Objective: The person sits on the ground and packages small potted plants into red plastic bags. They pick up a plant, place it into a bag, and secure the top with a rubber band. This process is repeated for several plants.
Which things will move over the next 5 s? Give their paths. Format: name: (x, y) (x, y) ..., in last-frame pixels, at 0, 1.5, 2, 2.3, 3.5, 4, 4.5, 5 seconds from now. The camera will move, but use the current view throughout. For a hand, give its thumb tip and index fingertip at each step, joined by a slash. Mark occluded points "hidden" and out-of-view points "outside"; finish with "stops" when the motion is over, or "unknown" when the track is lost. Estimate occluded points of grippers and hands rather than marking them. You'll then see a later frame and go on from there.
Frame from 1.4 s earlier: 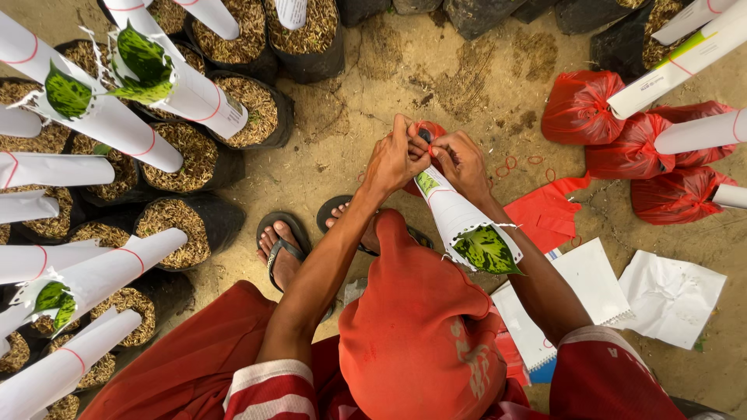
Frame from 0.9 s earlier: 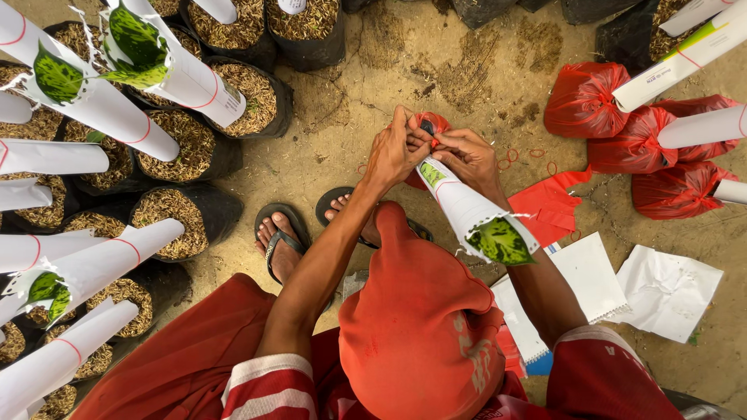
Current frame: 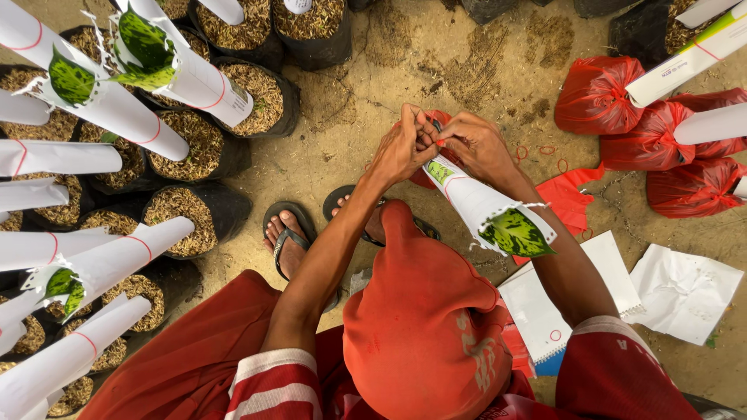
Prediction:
paper-wrapped plant in red plastic bag: (474, 199) (460, 197) (471, 201) (469, 202) (464, 183) stops
left hand: (436, 144)/(422, 121) (435, 137)/(416, 122) (437, 143)/(417, 121) (433, 141)/(414, 122) (433, 141)/(434, 135) stops

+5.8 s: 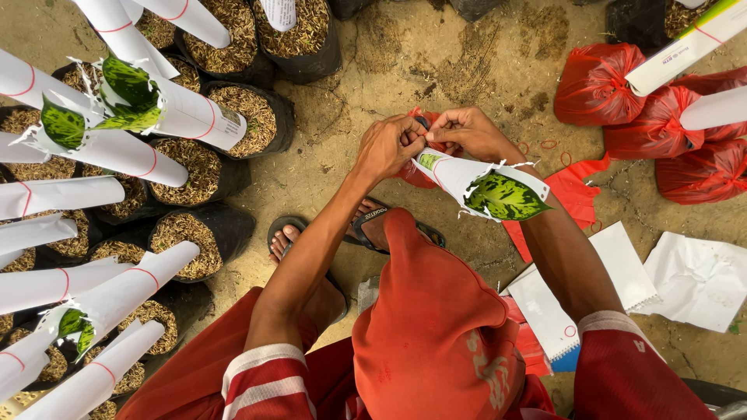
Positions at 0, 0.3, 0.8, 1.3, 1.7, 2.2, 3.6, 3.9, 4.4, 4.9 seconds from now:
paper-wrapped plant in red plastic bag: (466, 178) (463, 179) (467, 181) (471, 182) (464, 184) (469, 194) (440, 183) (446, 173) (457, 179) (438, 168)
right hand: (431, 136)/(434, 138) (432, 132)/(432, 138) (437, 130)/(432, 136) (442, 126)/(436, 134) (434, 131)/(435, 137) (436, 138)/(439, 141) (440, 124)/(436, 121) (434, 112)/(431, 115) (436, 113)/(434, 113) (442, 103)/(442, 104)

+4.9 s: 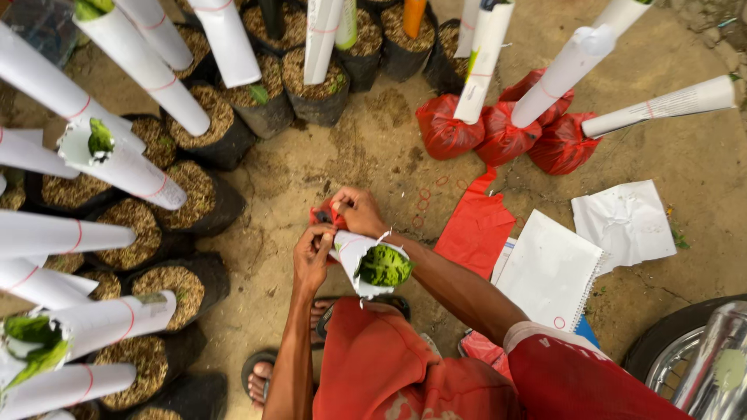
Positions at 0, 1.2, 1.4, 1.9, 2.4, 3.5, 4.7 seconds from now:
paper-wrapped plant in red plastic bag: (357, 252) (382, 263) (380, 255) (375, 247) (376, 249) (380, 249) (374, 246)
left hand: (330, 233)/(333, 234) (336, 235)/(319, 224) (334, 238)/(311, 224) (325, 229)/(303, 222) (330, 229)/(308, 221) (331, 236)/(327, 233) (325, 236)/(321, 234)
right hand: (335, 203)/(335, 204) (339, 236)/(335, 235) (338, 228)/(339, 228) (343, 231)/(339, 226) (330, 226)/(332, 220) (342, 221)/(338, 225) (340, 215)/(339, 211)

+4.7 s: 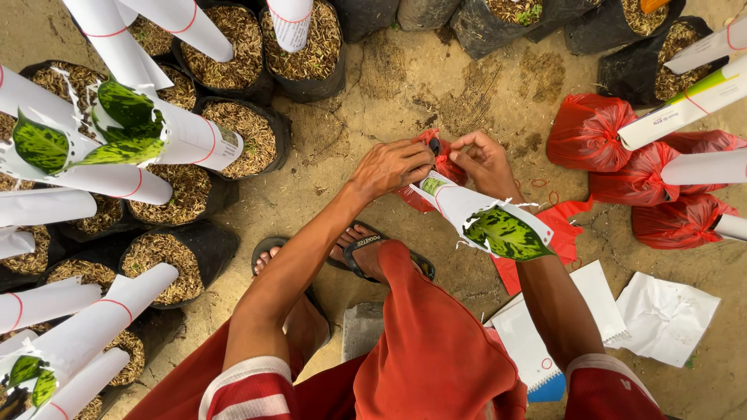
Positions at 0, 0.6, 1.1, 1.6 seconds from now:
right hand: (453, 155)/(454, 151) (449, 164)/(449, 162) (441, 160)/(446, 155) (443, 171)/(443, 160)

